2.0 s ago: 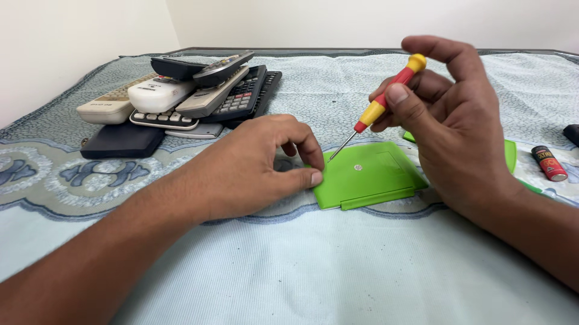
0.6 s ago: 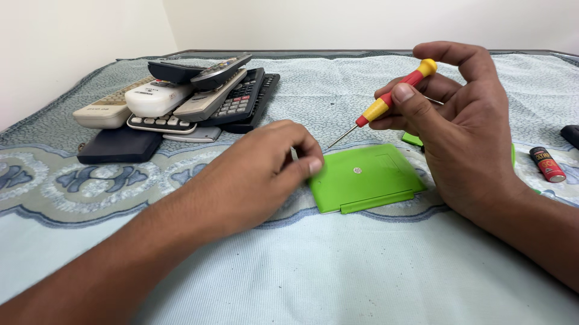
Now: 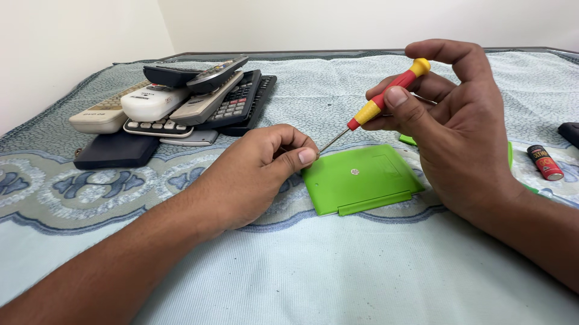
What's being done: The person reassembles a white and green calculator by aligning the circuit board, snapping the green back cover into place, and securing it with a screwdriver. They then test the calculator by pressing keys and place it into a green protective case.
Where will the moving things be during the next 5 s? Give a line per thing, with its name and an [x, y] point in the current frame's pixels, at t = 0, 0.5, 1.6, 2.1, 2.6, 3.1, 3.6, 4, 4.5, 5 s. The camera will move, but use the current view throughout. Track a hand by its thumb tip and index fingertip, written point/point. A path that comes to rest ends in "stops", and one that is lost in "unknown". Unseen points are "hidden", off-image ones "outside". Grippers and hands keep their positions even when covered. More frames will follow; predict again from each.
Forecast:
red and yellow screwdriver: [376, 104] [376, 106] [381, 97] [349, 111] [338, 123] [318, 126] [327, 121] [323, 125] stops
left hand: [314, 154]/[316, 165] [314, 155]/[318, 165] [320, 157]/[326, 166] [317, 174]/[318, 177] [311, 178]/[315, 180] [310, 174]/[314, 176] [312, 190]/[315, 182] [320, 175]/[315, 167] [324, 157]/[332, 155] [329, 157]/[316, 145]
right hand: [394, 89]/[411, 49] [394, 96]/[402, 52] [387, 88]/[422, 37] [346, 104]/[385, 56] [331, 119]/[363, 69] [307, 125]/[340, 70] [323, 115]/[352, 65] [321, 127]/[347, 75] [330, 118]/[333, 63] [314, 124]/[337, 69]

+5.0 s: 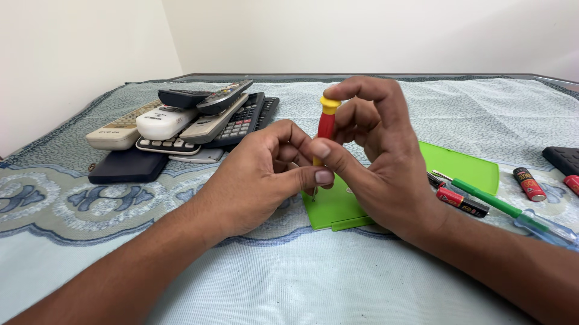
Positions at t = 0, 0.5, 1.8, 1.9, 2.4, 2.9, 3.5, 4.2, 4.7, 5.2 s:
red and yellow screwdriver: [323, 146] [317, 147] [313, 151] stops
white and green calculator: [347, 204] [347, 204] [347, 204] [347, 204] [347, 204] [347, 204] [347, 204] [347, 204] [347, 204] [328, 264]
left hand: [329, 175]/[317, 163] [320, 174]/[315, 154] [326, 179]/[310, 165] [320, 176]/[316, 164] [336, 179]/[317, 151] [320, 164]/[334, 147] [314, 154]/[332, 142] [320, 152]/[338, 141] [328, 152]/[319, 149] [331, 164]/[330, 147]
right hand: [315, 146]/[335, 98] [319, 142]/[325, 94] [312, 144]/[319, 106] [319, 141]/[315, 107] [311, 147]/[326, 108] [329, 133]/[326, 108] [329, 132]/[320, 112] [328, 128]/[323, 115] [319, 128]/[327, 113] [324, 135]/[332, 120]

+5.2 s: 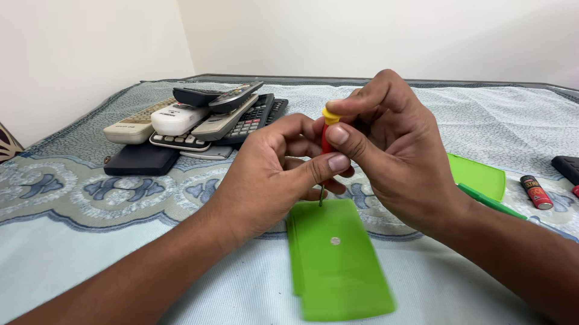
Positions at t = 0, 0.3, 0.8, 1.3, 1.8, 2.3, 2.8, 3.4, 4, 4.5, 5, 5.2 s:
red and yellow screwdriver: [326, 152] [329, 151] [331, 152] [333, 160] [329, 148] [329, 146] [333, 142] [334, 147] [331, 152] [333, 152] [327, 150] [320, 155]
white and green calculator: [337, 257] [287, 240] [306, 203] [359, 216] [362, 203] [332, 209] [323, 234] [314, 192] [361, 200] [361, 237] [359, 241] [332, 248]
left hand: [342, 162]/[341, 146] [339, 159]/[338, 151] [342, 160]/[347, 149] [336, 152]/[354, 152] [329, 155]/[334, 148] [337, 142]/[331, 144] [339, 144]/[344, 132] [345, 146]/[355, 141] [348, 163]/[362, 151] [341, 173]/[357, 156] [331, 176]/[350, 162] [332, 185]/[349, 170]
right hand: [337, 133]/[344, 119] [335, 132]/[349, 118] [339, 131]/[353, 117] [345, 128]/[340, 106] [335, 142]/[342, 120] [330, 134]/[342, 118] [348, 126]/[348, 99] [336, 123]/[338, 97] [329, 128]/[346, 104] [327, 132]/[345, 109] [330, 131]/[316, 106] [317, 137]/[311, 123]

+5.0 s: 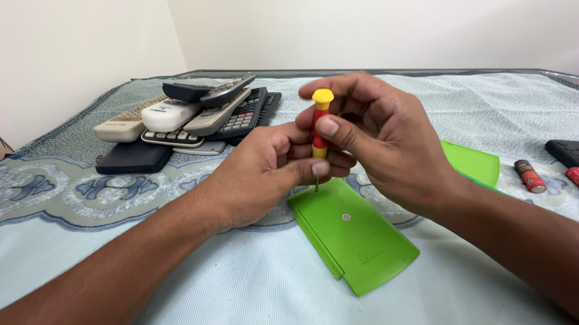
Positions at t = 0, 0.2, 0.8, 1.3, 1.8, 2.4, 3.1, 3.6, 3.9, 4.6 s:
red and yellow screwdriver: [319, 141] [312, 146] [369, 145] [432, 131] stops
white and green calculator: [355, 233] [327, 241] [295, 224] [308, 182] [297, 176] [286, 164] [287, 146] [322, 124] [322, 132] [328, 130]
green protective cover: [470, 163] [470, 163] [470, 163] [470, 163] [467, 156] [417, 133] [403, 210] stops
left hand: [326, 168]/[344, 153] [326, 177]/[343, 162] [348, 212]/[323, 137] [351, 147]/[331, 135] [271, 130]/[283, 121] [267, 126]/[271, 104] [258, 114]/[256, 85] [292, 117]/[287, 77] [298, 132]/[287, 83] [304, 143]/[300, 107]
right hand: [322, 122]/[307, 97] [309, 128]/[303, 114] [356, 107]/[361, 79] [367, 126]/[367, 132] [416, 139]/[420, 118] [391, 93]/[378, 100] [346, 132]/[327, 128] [345, 133]/[310, 126] [340, 146]/[308, 140] [338, 141]/[314, 141]

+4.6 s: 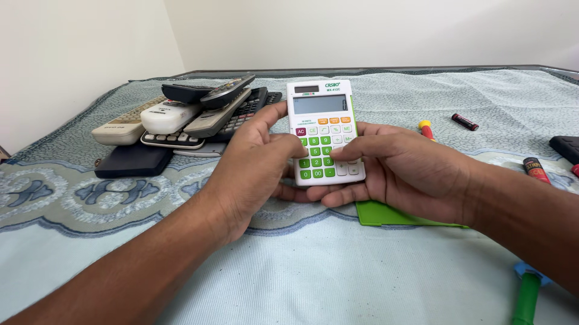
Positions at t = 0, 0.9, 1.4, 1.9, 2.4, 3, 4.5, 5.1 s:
left hand: [302, 146]/[297, 109] [312, 143]/[310, 115] [303, 142]/[298, 112] [312, 155]/[294, 110] [320, 149]/[307, 111] [299, 142]/[298, 108] [300, 139]/[306, 115] [300, 144]/[312, 118]
right hand: [335, 143]/[311, 144] [336, 160]/[325, 143] [341, 162]/[311, 136] [340, 150]/[318, 136] [336, 157]/[322, 133] [347, 161]/[311, 126] stops

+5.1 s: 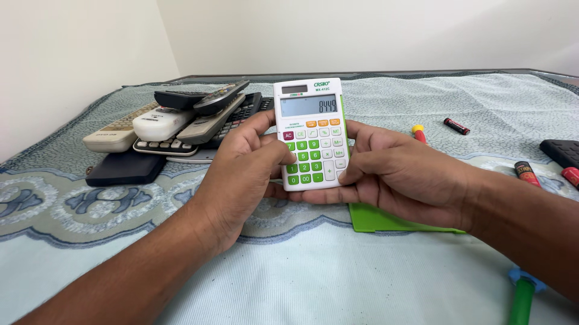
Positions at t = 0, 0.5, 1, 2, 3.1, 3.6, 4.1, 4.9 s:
white and green calculator: [312, 135] [310, 133] [308, 133] [313, 135] [305, 142] [301, 133] [309, 148] [305, 140]
left hand: [293, 148]/[305, 122] [292, 146]/[303, 123] [282, 141]/[299, 133] [274, 123]/[291, 123] [315, 136]/[316, 128] [313, 128]/[311, 123] [324, 138]/[321, 127] [314, 137]/[303, 108]
right hand: [339, 168]/[305, 128] [337, 169]/[303, 130] [341, 170]/[299, 127] [354, 126]/[324, 132] [337, 127]/[330, 116] [339, 122]/[337, 101] [339, 128]/[334, 120] [336, 134]/[341, 122]

